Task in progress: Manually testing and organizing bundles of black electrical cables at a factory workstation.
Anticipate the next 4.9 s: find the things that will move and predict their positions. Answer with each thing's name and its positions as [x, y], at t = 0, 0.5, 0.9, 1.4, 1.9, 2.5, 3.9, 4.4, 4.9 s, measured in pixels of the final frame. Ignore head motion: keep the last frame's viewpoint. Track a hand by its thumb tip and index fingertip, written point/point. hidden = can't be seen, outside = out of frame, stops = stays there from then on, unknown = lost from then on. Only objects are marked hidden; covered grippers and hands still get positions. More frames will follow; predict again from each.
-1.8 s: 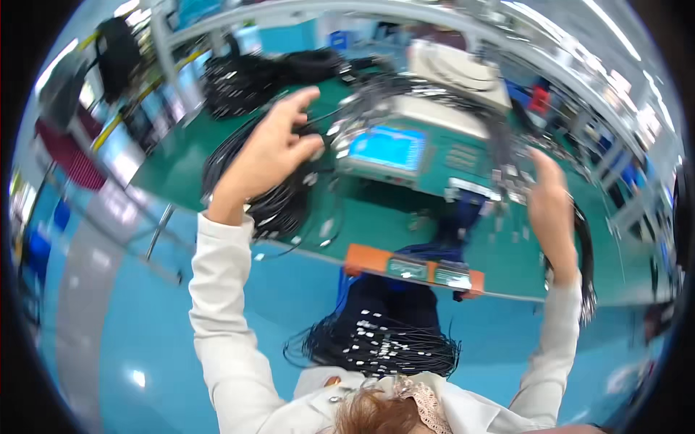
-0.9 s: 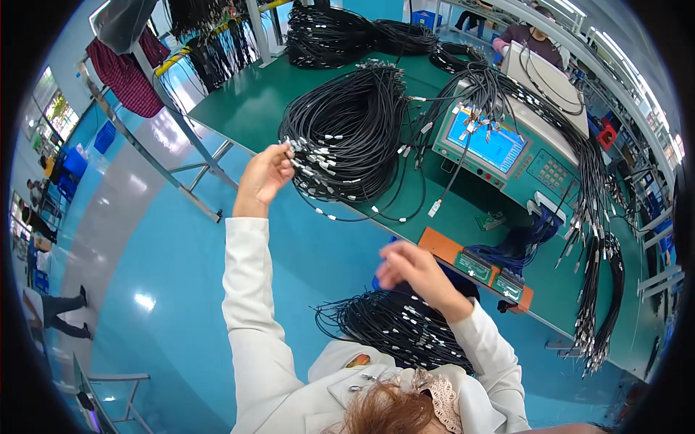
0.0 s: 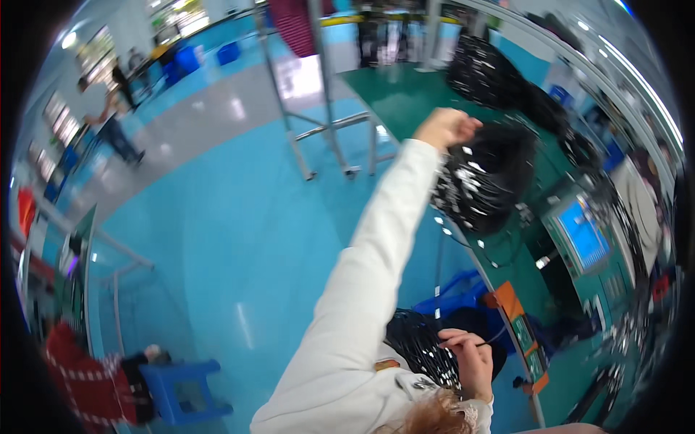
black cable with metal connectors: [440, 260] [406, 253] [440, 298] [423, 356] [404, 398] stops
left hand: [475, 122]/[479, 124] [440, 122]/[440, 128] [415, 94]/[418, 95] [337, 173]/[344, 170] [500, 349]/[500, 357] [499, 347]/[497, 353] [502, 342]/[499, 346] stops
right hand: [469, 339]/[452, 347] [499, 366]/[487, 366] [517, 402]/[510, 391] outside/[546, 429] [516, 378]/[507, 375] [516, 373]/[509, 370] stops

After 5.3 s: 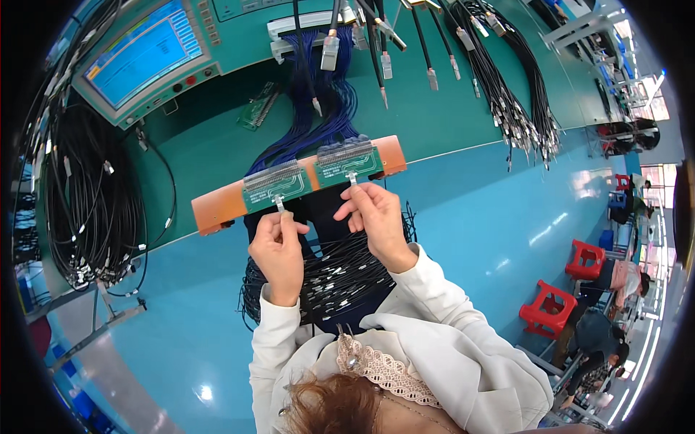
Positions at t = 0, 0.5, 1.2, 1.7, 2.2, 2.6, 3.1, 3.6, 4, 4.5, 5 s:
black cable with metal connectors: [337, 325] [351, 304] [323, 324] [323, 324] [323, 324] [323, 324] [335, 340] [360, 431] [329, 428] [334, 355] [339, 331]
black cable with metal connectors: hidden hidden [132, 323] [221, 320] [266, 362] [343, 324] [351, 334] [357, 433] outside [331, 341] [338, 289]
left hand: [288, 214]/[294, 221] [228, 239]/[231, 236] [73, 315]/[70, 309] [172, 310]/[184, 295] [116, 372]/[115, 366] [254, 277]/[259, 259] [325, 278]/[334, 274] outside/[216, 403] [173, 405]/[181, 374] [259, 275]/[272, 272] [285, 226]/[296, 224]
right hand: [355, 188]/[345, 196] [367, 191]/[367, 194] [213, 285]/[213, 278] [186, 290]/[182, 303] [488, 239]/[475, 253] [406, 202]/[397, 199] [380, 246]/[374, 247] [520, 285]/[483, 272] [516, 347]/[477, 356] [362, 234]/[337, 242] [359, 192]/[349, 209]

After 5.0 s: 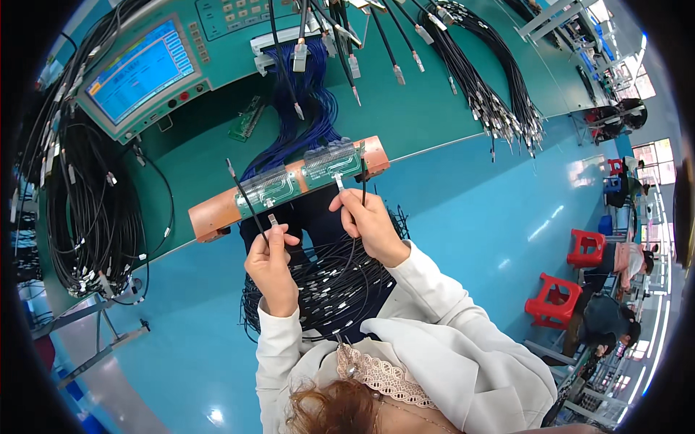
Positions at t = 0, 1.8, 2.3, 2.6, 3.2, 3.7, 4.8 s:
black cable with metal connectors: [337, 331] [334, 330] [334, 331] [333, 329] [343, 361] [343, 361] [354, 339]
black cable with metal connectors: [331, 288] [329, 284] [329, 288] [328, 290] [345, 332] [376, 383] [365, 328]
left hand: [276, 229]/[286, 227] [276, 220]/[287, 219] [275, 217]/[285, 218] [276, 215]/[285, 215] [206, 293]/[210, 278] [132, 405]/[128, 391] [301, 247]/[311, 252]
right hand: [344, 192]/[336, 210] [345, 186]/[338, 204] [344, 187]/[336, 205] [343, 185]/[335, 201] [431, 195]/[416, 184] [566, 193]/[558, 188] [398, 218]/[387, 211]

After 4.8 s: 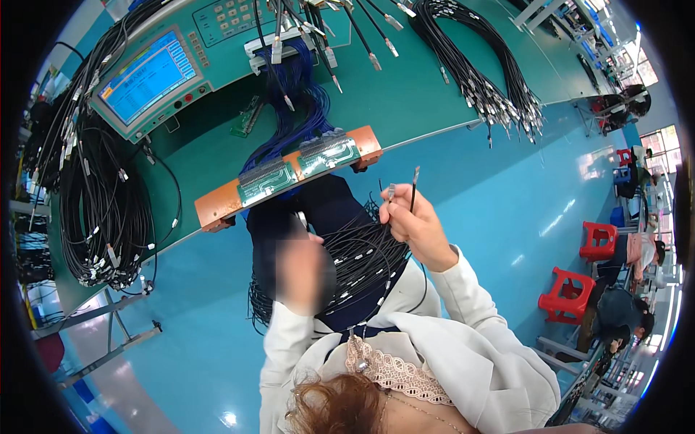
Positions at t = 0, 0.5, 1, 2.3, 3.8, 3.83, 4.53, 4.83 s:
black cable with metal connectors: [353, 325] [335, 329] [344, 328] [349, 320] [344, 322] [344, 320] [354, 318] [354, 319]
black cable with metal connectors: [364, 315] [349, 326] [354, 317] [351, 310] [348, 308] [348, 306] [351, 311] [352, 314]
left hand: [302, 235]/[312, 240] [189, 313]/[233, 310] [292, 227]/[303, 224] [295, 212]/[304, 216] [281, 206]/[284, 213] [281, 206]/[284, 214] [296, 205]/[283, 203] [291, 229]/[277, 212]
right hand: [393, 203]/[383, 196] [444, 212]/[372, 227] [352, 193]/[339, 215] [346, 179]/[339, 195] [342, 181]/[336, 196] [342, 180]/[337, 196] [340, 181]/[337, 188] [362, 205]/[363, 181]

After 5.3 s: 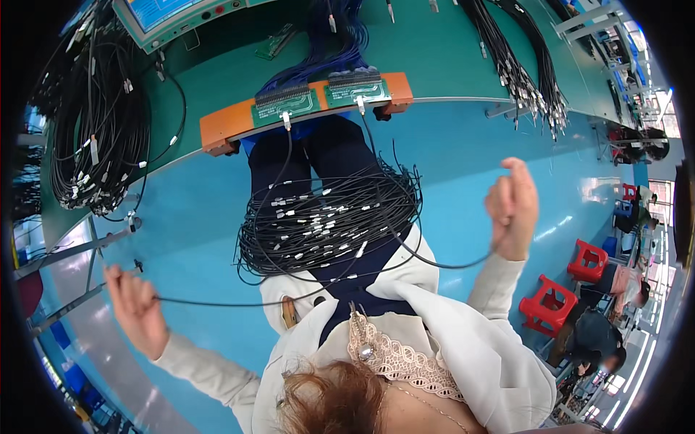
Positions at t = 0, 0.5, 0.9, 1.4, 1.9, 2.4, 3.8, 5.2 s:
black cable with metal connectors: [337, 280] [337, 280] [342, 281] [342, 276] [333, 262] hidden hidden hidden
black cable with metal connectors: [353, 260] [349, 281] [344, 265] [353, 272] [340, 257] [353, 347] [339, 279] [343, 272]
left hand: [112, 276]/[116, 266] [80, 328]/[71, 313] [291, 171]/[285, 166] [188, 230]/[196, 231] [129, 265]/[146, 250] [233, 274]/[331, 166] [288, 145]/[302, 147] [296, 139]/[310, 142]
right hand: [518, 170]/[504, 164] [608, 177]/[599, 172] [381, 139]/[384, 139] [508, 160]/[499, 165] [526, 115]/[507, 115] unknown

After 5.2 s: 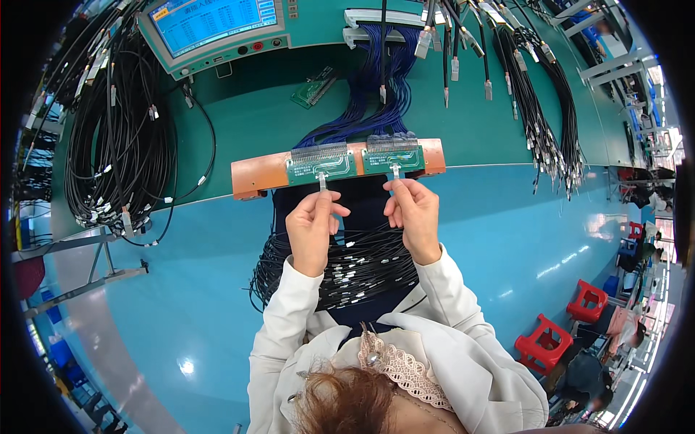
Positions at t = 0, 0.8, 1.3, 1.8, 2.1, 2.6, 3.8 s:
black cable with metal connectors: [358, 320] [362, 315] [364, 311] [367, 312] [345, 340] stops
left hand: [326, 193]/[339, 196] [329, 190]/[341, 191] [331, 187]/[343, 189] [336, 186]/[343, 187] [218, 203]/[213, 196] [104, 177]/[97, 165] [101, 330]/[105, 329]
right hand: [396, 181]/[385, 187] [398, 178]/[386, 186] [399, 176]/[387, 184] [397, 176]/[385, 181] [452, 193]/[447, 192] [367, 235]/[356, 233] [557, 230]/[547, 226]

